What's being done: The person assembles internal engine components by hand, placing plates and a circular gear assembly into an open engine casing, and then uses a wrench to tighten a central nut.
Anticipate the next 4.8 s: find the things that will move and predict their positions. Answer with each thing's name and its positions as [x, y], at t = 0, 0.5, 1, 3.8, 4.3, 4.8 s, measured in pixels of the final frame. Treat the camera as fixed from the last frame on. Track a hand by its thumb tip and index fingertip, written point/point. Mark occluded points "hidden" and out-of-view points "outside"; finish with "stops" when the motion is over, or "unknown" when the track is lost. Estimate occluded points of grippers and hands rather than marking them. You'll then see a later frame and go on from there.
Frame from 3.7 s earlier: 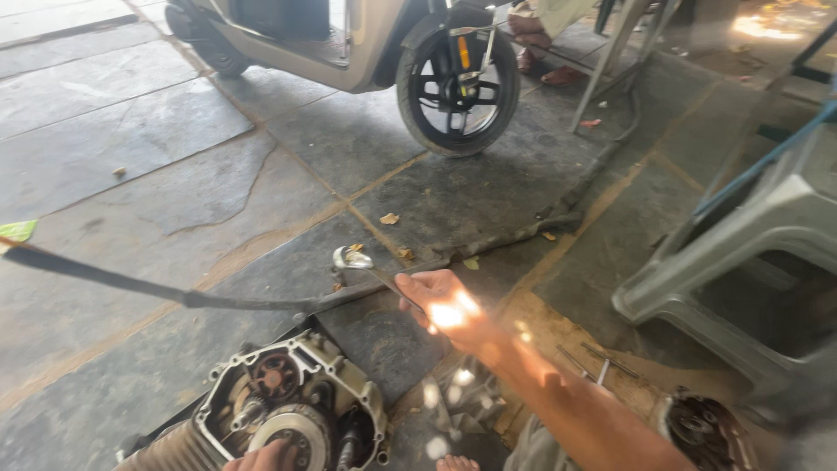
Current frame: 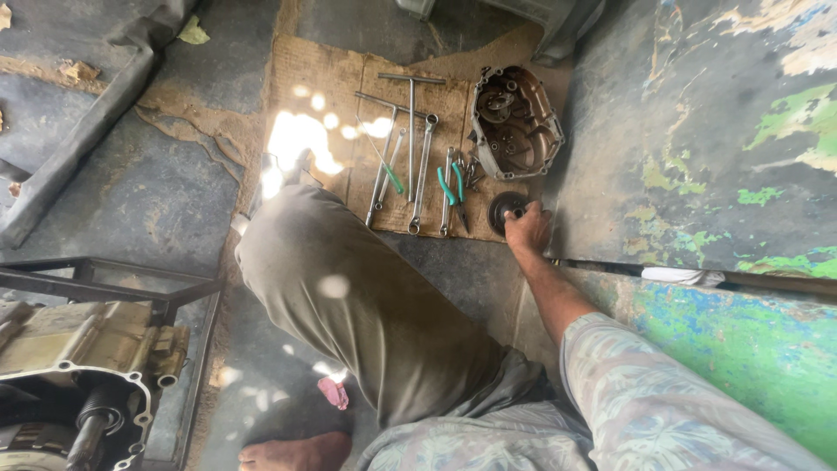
dark circular gear assembly: [507, 212] [503, 218] [512, 221] [500, 235] hidden hidden
small round metal plate with holes: [494, 103] [494, 103] hidden hidden [526, 127] [323, 25]
right hand: [506, 216]/[527, 210] [500, 219]/[512, 208] [512, 218]/[516, 218] [508, 78]/[506, 88] [538, 106]/[532, 116] [343, 7]/outside

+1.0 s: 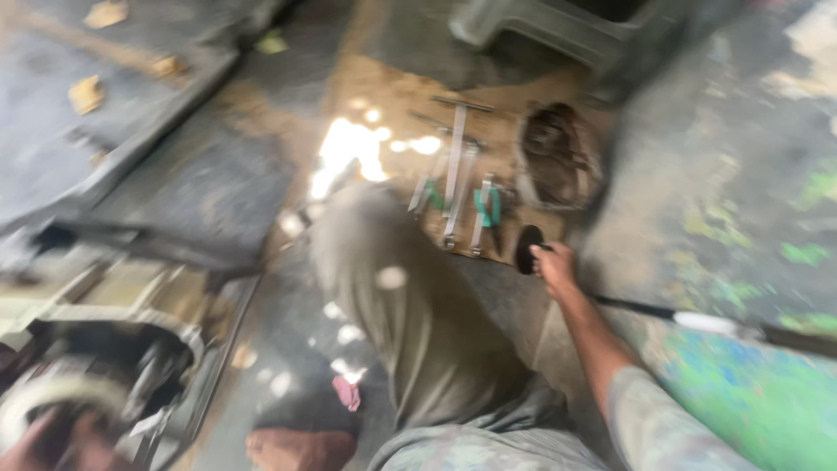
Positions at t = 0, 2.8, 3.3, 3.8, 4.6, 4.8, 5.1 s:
dark circular gear assembly: [530, 249] [517, 260] hidden hidden hidden hidden hidden
small round metal plate with holes: hidden hidden [554, 158] [398, 42] outside [2, 453] [44, 438]
right hand: [530, 246]/[533, 247] [541, 115]/[538, 124] [568, 143]/[560, 152] [412, 33]/[407, 22] outside outside outside

